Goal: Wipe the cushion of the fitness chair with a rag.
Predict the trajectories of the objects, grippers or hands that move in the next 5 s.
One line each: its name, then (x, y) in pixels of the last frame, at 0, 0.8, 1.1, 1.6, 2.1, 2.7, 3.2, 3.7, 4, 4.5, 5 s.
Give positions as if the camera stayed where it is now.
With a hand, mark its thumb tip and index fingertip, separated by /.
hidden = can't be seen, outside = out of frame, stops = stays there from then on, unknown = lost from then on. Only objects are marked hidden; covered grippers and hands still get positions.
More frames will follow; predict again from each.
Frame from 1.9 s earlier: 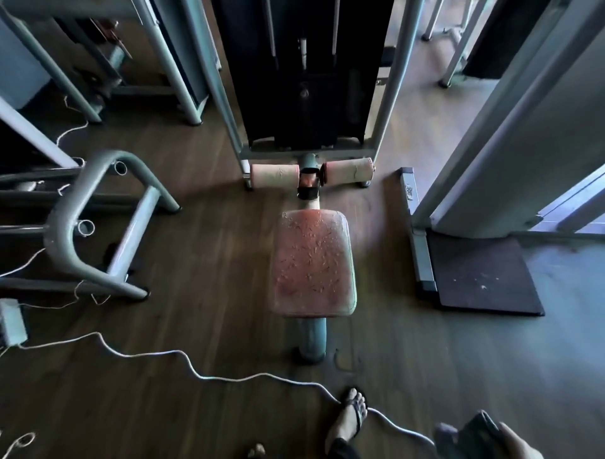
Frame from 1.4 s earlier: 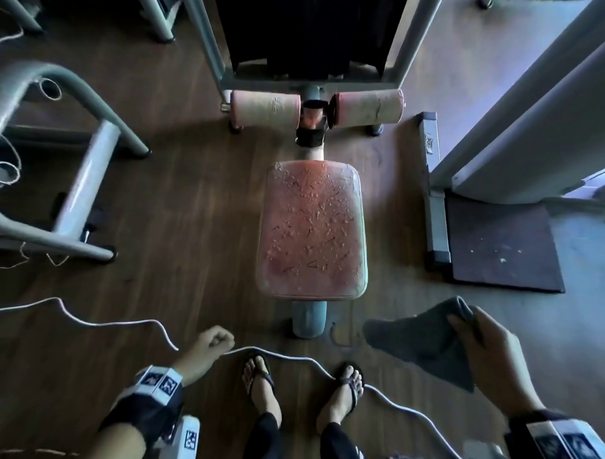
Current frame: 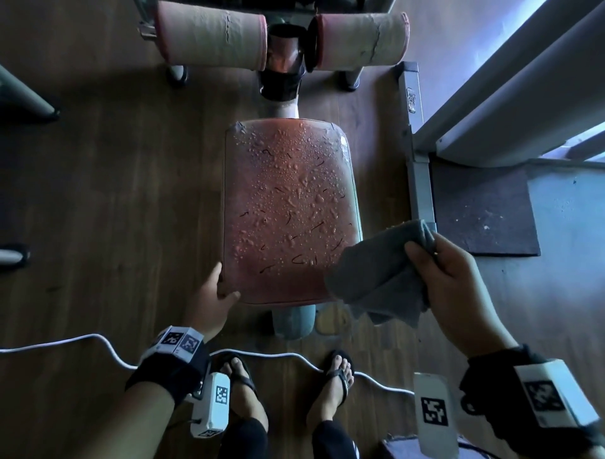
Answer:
grey rag: (380, 273) (349, 265) (343, 278) (382, 283) (349, 269) (334, 266) (332, 272) (338, 262) (338, 266) (347, 240) (343, 235)
right hand: (407, 245)/(401, 254) (329, 272)/(329, 277) (339, 286)/(356, 256) (389, 273)/(389, 266) (362, 280)/(359, 255) (331, 280)/(331, 256) (326, 290)/(329, 261) (335, 275)/(341, 248) (335, 281)/(342, 253) (349, 247)/(356, 226) (346, 245)/(351, 220)

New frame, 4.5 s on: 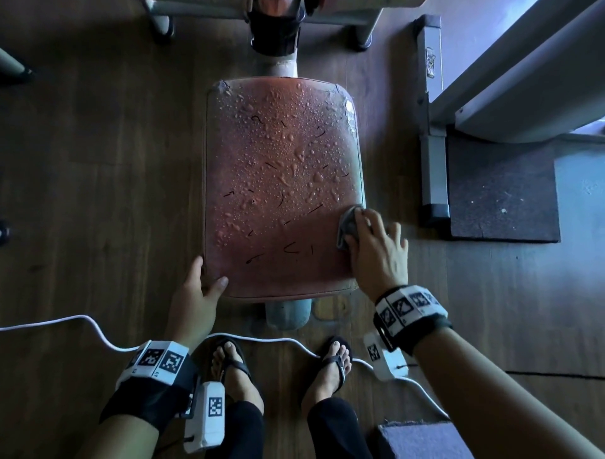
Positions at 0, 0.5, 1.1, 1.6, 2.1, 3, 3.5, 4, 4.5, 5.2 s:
grey rag: (349, 227) (345, 221) (344, 225) (322, 273) (313, 284) (304, 255) (292, 252) (264, 267) (252, 245) (229, 264)
left hand: (223, 277)/(200, 255) (223, 278)/(198, 257) (223, 277)/(200, 257) (224, 277)/(199, 258) (223, 277)/(199, 258) (223, 277)/(201, 258) (224, 279)/(202, 260) (209, 283)/(204, 268) (204, 285)/(203, 270) (199, 286)/(203, 271)
right hand: (351, 235)/(360, 210) (347, 232)/(354, 204) (344, 236)/(355, 210) (321, 290)/(324, 260) (311, 298)/(319, 267) (303, 268)/(310, 239) (291, 266)/(293, 236) (262, 283)/(264, 252) (251, 260)/(255, 229) (241, 290)/(231, 253)

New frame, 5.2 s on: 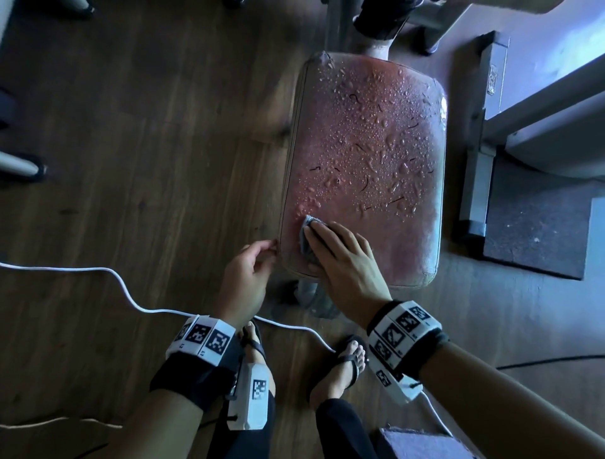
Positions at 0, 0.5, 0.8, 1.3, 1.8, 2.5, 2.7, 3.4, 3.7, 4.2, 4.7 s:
grey rag: (309, 238) (305, 195) (309, 189) (308, 188) (323, 180) (306, 187) (301, 171) (317, 154) (341, 226) (380, 244) (376, 225)
left hand: (271, 257)/(275, 242) (287, 251)/(283, 223) (288, 252)/(283, 215) (289, 251)/(282, 215) (287, 251)/(280, 214) (288, 251)/(281, 219) (288, 252)/(280, 215) (287, 249)/(275, 222) (301, 253)/(276, 211) (351, 278)/(296, 193) (350, 279)/(296, 189)
right hand: (317, 267)/(313, 228) (300, 213)/(308, 179) (308, 203)/(317, 167) (306, 208)/(312, 170) (320, 197)/(334, 161) (301, 208)/(302, 170) (298, 186)/(295, 151) (311, 169)/(323, 133) (337, 246)/(346, 208) (380, 263)/(383, 227) (366, 246)/(367, 211)

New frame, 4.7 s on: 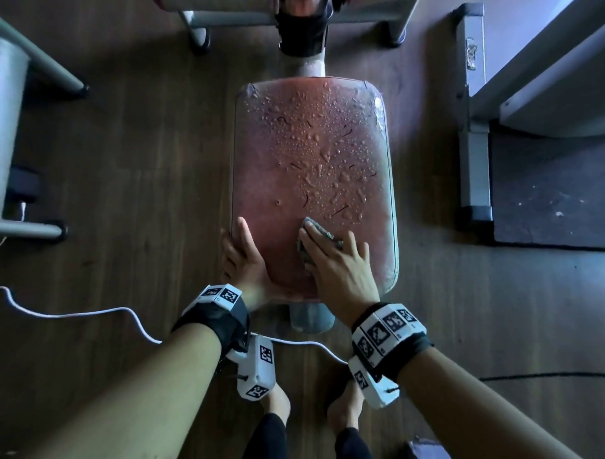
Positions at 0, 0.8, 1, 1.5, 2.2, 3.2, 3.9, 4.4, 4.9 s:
grey rag: (317, 239) (331, 238) (337, 222) (342, 219) (348, 183) (368, 219) (365, 228) (366, 186) (370, 210)
right hand: (310, 262)/(304, 228) (324, 261)/(326, 224) (333, 241)/(337, 204) (339, 235)/(343, 202) (346, 199)/(351, 165) (365, 224)/(374, 200) (313, 248)/(342, 211) (334, 214)/(360, 175) (342, 237)/(371, 194)

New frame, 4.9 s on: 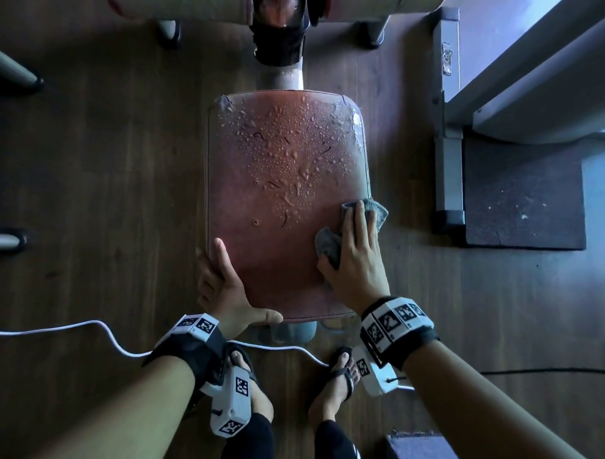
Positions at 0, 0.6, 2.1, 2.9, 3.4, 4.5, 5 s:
grey rag: (349, 230) (328, 216) (298, 247) (284, 193) (276, 190) (323, 188) (361, 272)
right hand: (321, 257)/(350, 213) (310, 249)/(314, 211) (292, 286)/(283, 248) (274, 225)/(270, 189) (265, 225)/(260, 189) (304, 215)/(309, 179) (355, 276)/(380, 247)

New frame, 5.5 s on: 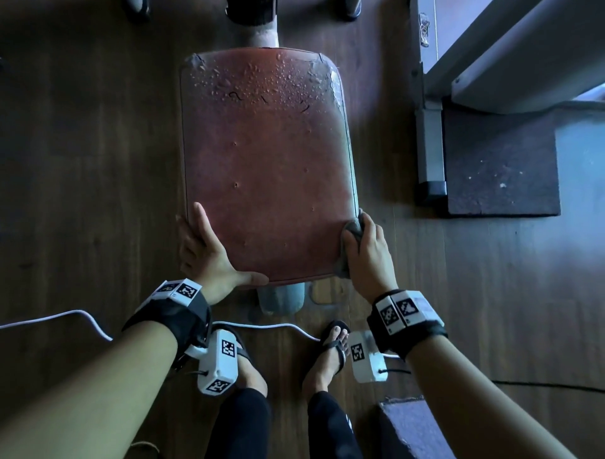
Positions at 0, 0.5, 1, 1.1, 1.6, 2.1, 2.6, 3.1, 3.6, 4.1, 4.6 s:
grey rag: (351, 238) (352, 232) (344, 176) (341, 163) (336, 154) (328, 117) (326, 113) (323, 113) (327, 91) (308, 73) (305, 67)
left hand: (272, 279)/(191, 203) (269, 267)/(194, 203) (269, 194)/(173, 153) (270, 192)/(174, 151) (265, 189)/(173, 151) (267, 192)/(176, 152) (267, 195)/(177, 152) (267, 197)/(177, 152) (266, 199)/(178, 151) (267, 197)/(176, 150) (267, 194)/(173, 148)
right hand: (348, 232)/(362, 213) (347, 229)/(361, 206) (340, 167)/(355, 148) (336, 152)/(350, 135) (333, 144)/(350, 126) (323, 103)/(345, 88) (319, 100)/(348, 82) (317, 99)/(348, 84) (328, 78)/(349, 64) (307, 53)/(306, 45) (296, 57)/(283, 41)

